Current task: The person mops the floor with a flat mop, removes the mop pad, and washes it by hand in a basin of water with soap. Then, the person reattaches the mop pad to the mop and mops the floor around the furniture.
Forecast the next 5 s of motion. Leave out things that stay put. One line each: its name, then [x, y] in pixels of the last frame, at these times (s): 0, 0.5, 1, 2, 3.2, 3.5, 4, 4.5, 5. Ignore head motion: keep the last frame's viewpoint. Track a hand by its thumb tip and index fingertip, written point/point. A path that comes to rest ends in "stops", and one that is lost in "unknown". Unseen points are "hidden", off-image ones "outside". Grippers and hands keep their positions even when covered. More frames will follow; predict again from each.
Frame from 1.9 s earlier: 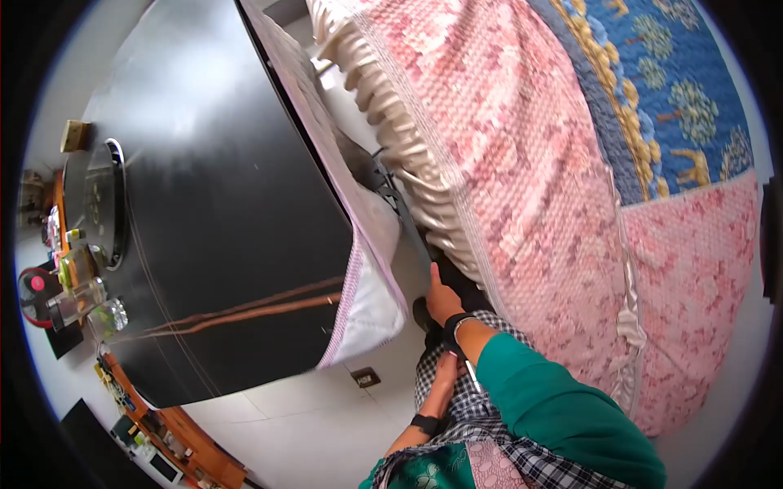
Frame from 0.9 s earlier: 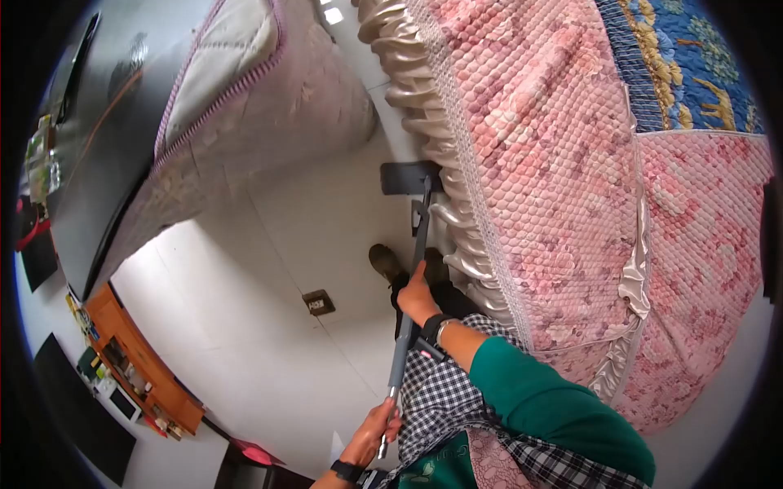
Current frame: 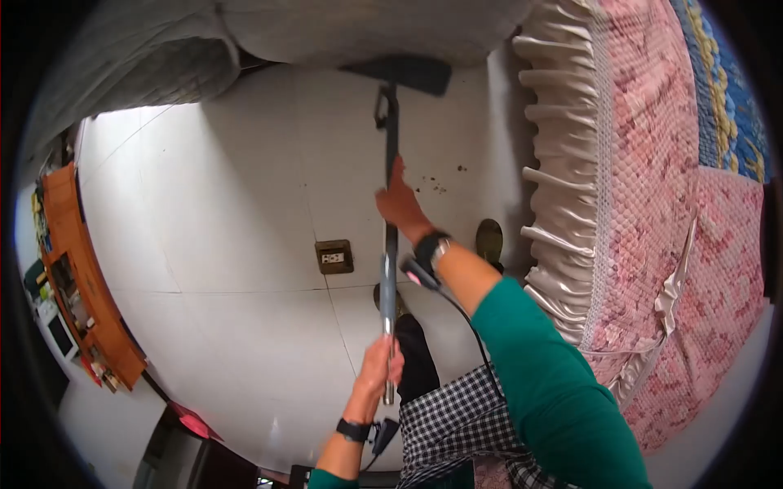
gray flat mop: [391, 153] [360, 205] [253, 168] [369, 359] [479, 294] [437, 364] [527, 291] [433, 387] [397, 444]
left hand: [386, 332]/[395, 348] [375, 390]/[386, 404] [282, 321]/[296, 330] [385, 482]/[394, 488] [441, 436]/[442, 432] outside/[430, 484] [489, 384]/[489, 393] [395, 462]/[397, 468] outside
right hand: [381, 187]/[406, 157] [357, 246]/[378, 209] [266, 193]/[284, 156] [374, 383]/[391, 356] [466, 345]/[486, 325] [427, 411]/[435, 403] [509, 301]/[517, 297] [414, 400]/[423, 394] [384, 462]/[390, 456]

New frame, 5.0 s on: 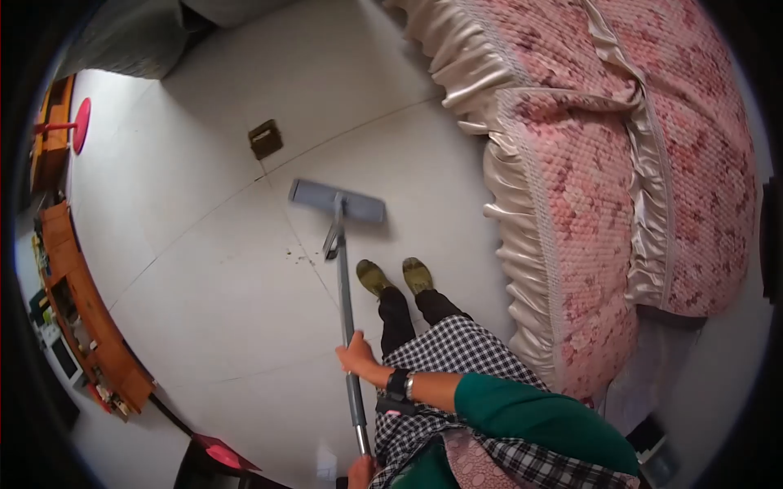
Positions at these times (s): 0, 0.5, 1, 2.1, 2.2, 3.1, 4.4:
gray flat mop: [345, 300] [435, 213] [423, 285] [285, 340] [272, 332] [264, 266] [247, 268]
left hand: [365, 440]/[370, 453] [415, 340]/[418, 358] [363, 378]/[360, 392] [281, 416]/[287, 424] [269, 405]/[275, 415] [243, 393]/[250, 402] [218, 405]/[215, 402]
right hand: [340, 346]/[352, 340] [419, 242]/[428, 241] [405, 296]/[406, 301] [294, 336]/[296, 343] [282, 324]/[285, 330] [276, 294]/[278, 302] [235, 293]/[237, 304]

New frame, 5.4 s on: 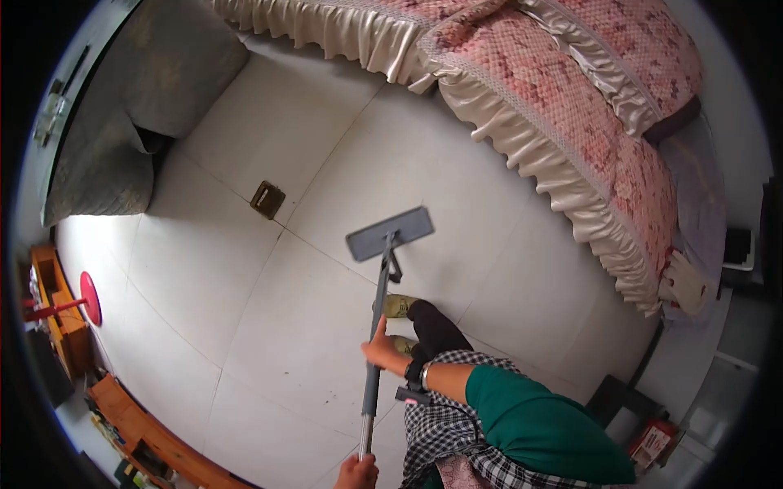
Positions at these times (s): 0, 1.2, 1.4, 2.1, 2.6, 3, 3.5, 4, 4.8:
gray flat mop: [379, 300] [521, 211] [529, 220] [324, 384] [282, 394] [263, 324] [195, 387] [177, 289] [229, 349]
left hand: [368, 453]/[370, 468] [505, 312]/[498, 320] [501, 306]/[491, 314] outside outside [267, 443]/[269, 449] outside [208, 381]/[217, 384] [263, 469]/[273, 473]
right hand: [366, 345]/[388, 317] [506, 227]/[518, 220] [511, 232]/[524, 228] [306, 407]/[333, 387] [286, 418]/[304, 389] [267, 343]/[289, 322] [210, 412]/[215, 408] [195, 296]/[201, 280] [248, 375]/[257, 347]

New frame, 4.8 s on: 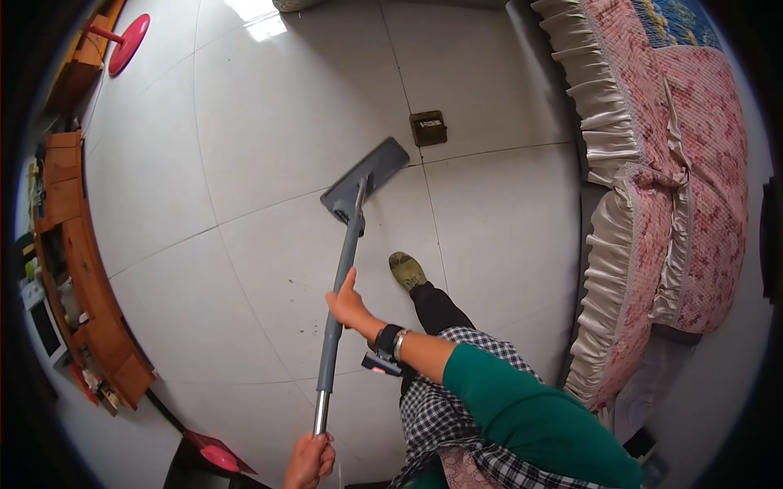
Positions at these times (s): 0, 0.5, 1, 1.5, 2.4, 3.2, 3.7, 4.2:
gray flat mop: [347, 254] [386, 304] [314, 392] [320, 294] [255, 203] [184, 153] [198, 296] [223, 259]
left hand: [319, 431]/[330, 438] [385, 443]/[393, 450] [405, 476]/[416, 477] [412, 429]/[419, 427] [340, 344]/[360, 354] [222, 233]/[237, 236] [266, 319]/[277, 314] [302, 344]/[323, 347]
right hand: [330, 291]/[359, 266] [386, 321]/[407, 293] [342, 411]/[330, 388] [342, 329]/[344, 294] [293, 264]/[295, 219] [212, 187]/[208, 156] [243, 304]/[222, 285] [276, 270]/[250, 242]

